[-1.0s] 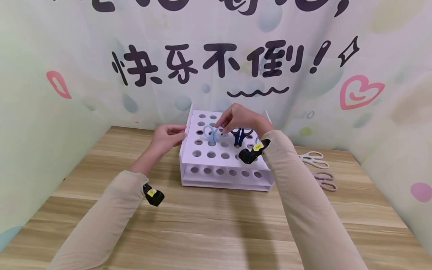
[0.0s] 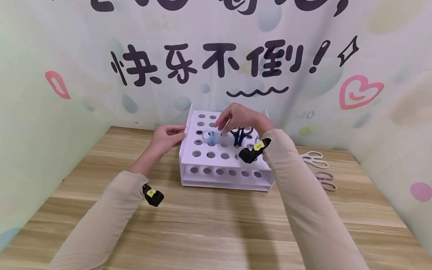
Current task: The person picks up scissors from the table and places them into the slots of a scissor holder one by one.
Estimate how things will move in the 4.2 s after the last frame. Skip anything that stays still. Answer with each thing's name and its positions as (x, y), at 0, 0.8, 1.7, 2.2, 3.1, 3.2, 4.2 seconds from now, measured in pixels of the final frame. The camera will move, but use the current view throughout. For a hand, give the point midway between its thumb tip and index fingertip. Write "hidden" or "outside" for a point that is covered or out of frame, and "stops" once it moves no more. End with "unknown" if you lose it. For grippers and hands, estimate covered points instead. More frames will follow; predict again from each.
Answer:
right hand: (218, 129) (240, 116) (280, 126) (301, 141) (324, 163) (325, 167) (330, 183)

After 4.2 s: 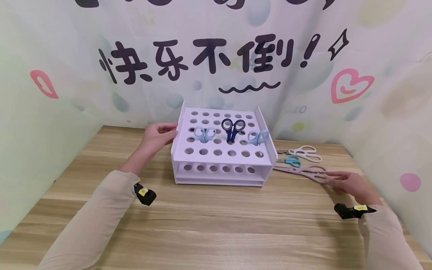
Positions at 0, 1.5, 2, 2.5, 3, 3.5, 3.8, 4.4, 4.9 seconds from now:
large pink scissors: (302, 172) (305, 173) (307, 173) (314, 170) (318, 167) (314, 161) (308, 156) (303, 152) (300, 153)
right hand: (323, 177) (321, 182) (325, 183) (329, 176) (332, 168) (330, 155) (327, 148) (323, 135) (317, 130)

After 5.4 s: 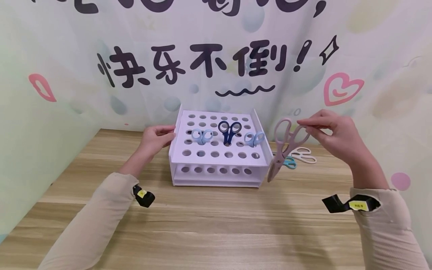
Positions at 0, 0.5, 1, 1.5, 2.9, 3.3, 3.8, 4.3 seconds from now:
large pink scissors: (283, 149) (277, 141) (276, 129) (272, 120) (263, 123) (261, 130) (259, 137) (259, 138)
right hand: (302, 127) (296, 116) (297, 101) (291, 90) (279, 93) (275, 103) (272, 114) (274, 117)

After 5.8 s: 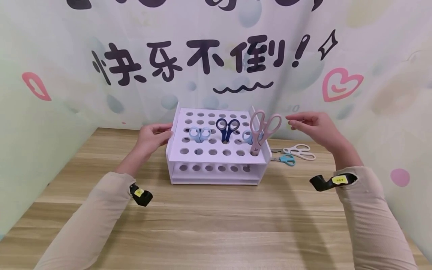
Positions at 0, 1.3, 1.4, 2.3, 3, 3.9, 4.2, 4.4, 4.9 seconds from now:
small teal scissors: (285, 160) (285, 160) (285, 160) (284, 157) (287, 158) (296, 156) (296, 153) (295, 152) (294, 146)
right hand: (288, 122) (294, 158) (293, 159) (289, 160) (293, 159) (304, 154) (305, 151) (305, 150) (305, 141)

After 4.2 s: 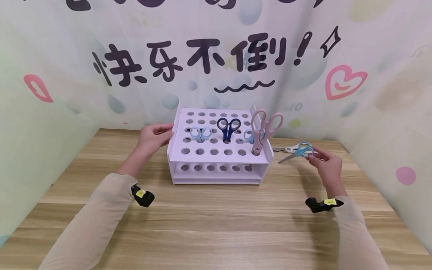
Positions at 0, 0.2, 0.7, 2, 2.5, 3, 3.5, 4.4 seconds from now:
small teal scissors: (298, 152) (297, 151) (297, 145) (286, 143) (268, 138) (244, 134) (233, 135) (228, 147)
right hand: (309, 151) (309, 150) (308, 141) (297, 136) (281, 129) (256, 126) (243, 130) (234, 143)

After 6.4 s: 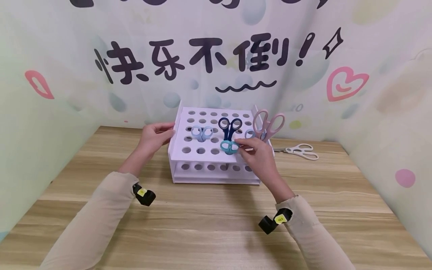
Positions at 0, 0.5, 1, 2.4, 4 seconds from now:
right hand: (236, 145) (243, 148) (265, 151) (305, 159) unknown

